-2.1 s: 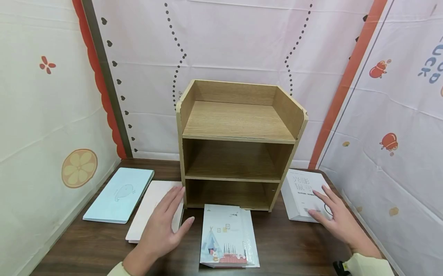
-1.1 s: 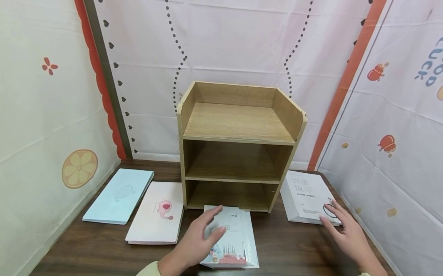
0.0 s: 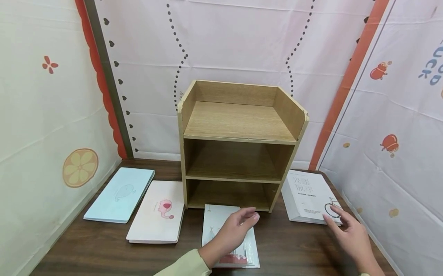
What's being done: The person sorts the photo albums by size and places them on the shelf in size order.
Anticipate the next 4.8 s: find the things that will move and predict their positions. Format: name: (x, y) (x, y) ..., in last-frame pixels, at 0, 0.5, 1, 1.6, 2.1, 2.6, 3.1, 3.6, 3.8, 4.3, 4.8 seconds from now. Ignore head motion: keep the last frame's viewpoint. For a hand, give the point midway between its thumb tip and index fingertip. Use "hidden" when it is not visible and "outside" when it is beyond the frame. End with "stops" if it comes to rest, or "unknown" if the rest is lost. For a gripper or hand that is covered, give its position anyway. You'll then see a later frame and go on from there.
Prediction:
left hand: (255, 213) (266, 212) (279, 214) (285, 216) (291, 217) (297, 216) (300, 214) (295, 212) (292, 211) (296, 214) (300, 214)
right hand: (326, 213) (329, 208) (331, 206) (332, 205) (335, 206) (335, 208) (334, 211) (332, 209) (334, 208) stops

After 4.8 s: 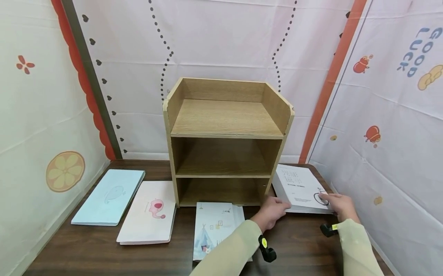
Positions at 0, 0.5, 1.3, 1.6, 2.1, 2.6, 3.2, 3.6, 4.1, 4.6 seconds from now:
left hand: (290, 207) (286, 200) (285, 196) (286, 195) (285, 194) (285, 194) (285, 195) (286, 194) (287, 193) (289, 192)
right hand: (323, 197) (324, 195) (323, 197) (323, 196) (329, 202) (330, 203) (330, 203) (331, 203) (333, 201) (334, 201)

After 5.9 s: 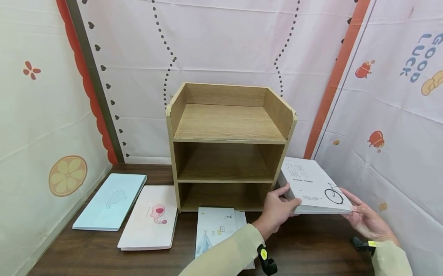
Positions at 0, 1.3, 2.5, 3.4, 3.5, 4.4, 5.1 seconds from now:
stack of white bicycle-cover albums: (312, 185) (315, 176) (320, 167) (324, 160) (324, 159) (328, 153) (331, 148)
left hand: (295, 192) (297, 183) (301, 174) (304, 167) (304, 166) (305, 159) (307, 154)
right hand: (344, 200) (348, 190) (355, 180) (359, 174) (361, 173) (365, 166) (370, 160)

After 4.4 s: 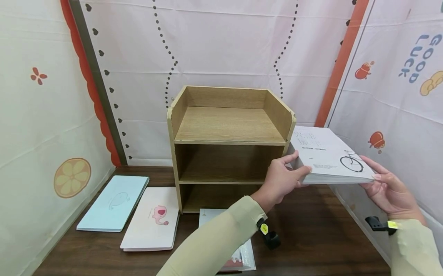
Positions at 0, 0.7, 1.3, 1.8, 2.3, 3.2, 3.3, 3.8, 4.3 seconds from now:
stack of white bicycle-cover albums: (327, 153) (329, 148) (332, 145) (334, 140) (333, 136) (334, 125) (334, 123) (335, 118) (338, 111)
left hand: (304, 160) (306, 155) (308, 150) (309, 145) (310, 140) (312, 128) (312, 126) (313, 120) (316, 112)
right hand: (365, 166) (369, 161) (373, 156) (377, 152) (378, 147) (385, 134) (385, 133) (387, 125) (390, 118)

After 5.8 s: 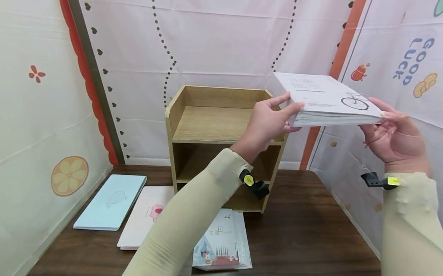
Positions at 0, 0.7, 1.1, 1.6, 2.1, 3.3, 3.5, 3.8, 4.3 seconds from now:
stack of white bicycle-cover albums: (323, 97) (311, 97) (302, 97) (290, 97) (279, 98) (260, 99) (256, 100) (250, 102) (240, 108)
left hand: (296, 97) (280, 97) (269, 97) (257, 97) (247, 99) (223, 101) (217, 102) (210, 104) (200, 111)
right hand: (369, 102) (356, 102) (344, 102) (333, 102) (322, 103) (303, 106) (298, 107) (291, 110) (280, 115)

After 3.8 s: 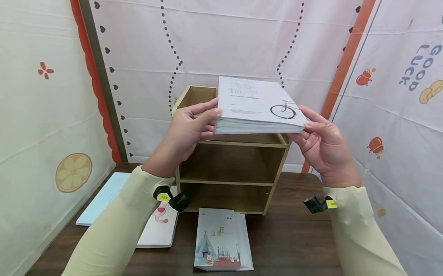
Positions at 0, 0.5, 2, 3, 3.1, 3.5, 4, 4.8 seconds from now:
stack of white bicycle-cover albums: (257, 103) (247, 109) (234, 131) (235, 132) (234, 131) (235, 130) (235, 128) (234, 126)
left hand: (217, 105) (207, 111) (198, 135) (197, 140) (196, 141) stops
right hand: (298, 112) (287, 117) (271, 138) (267, 144) (267, 144) (268, 143) stops

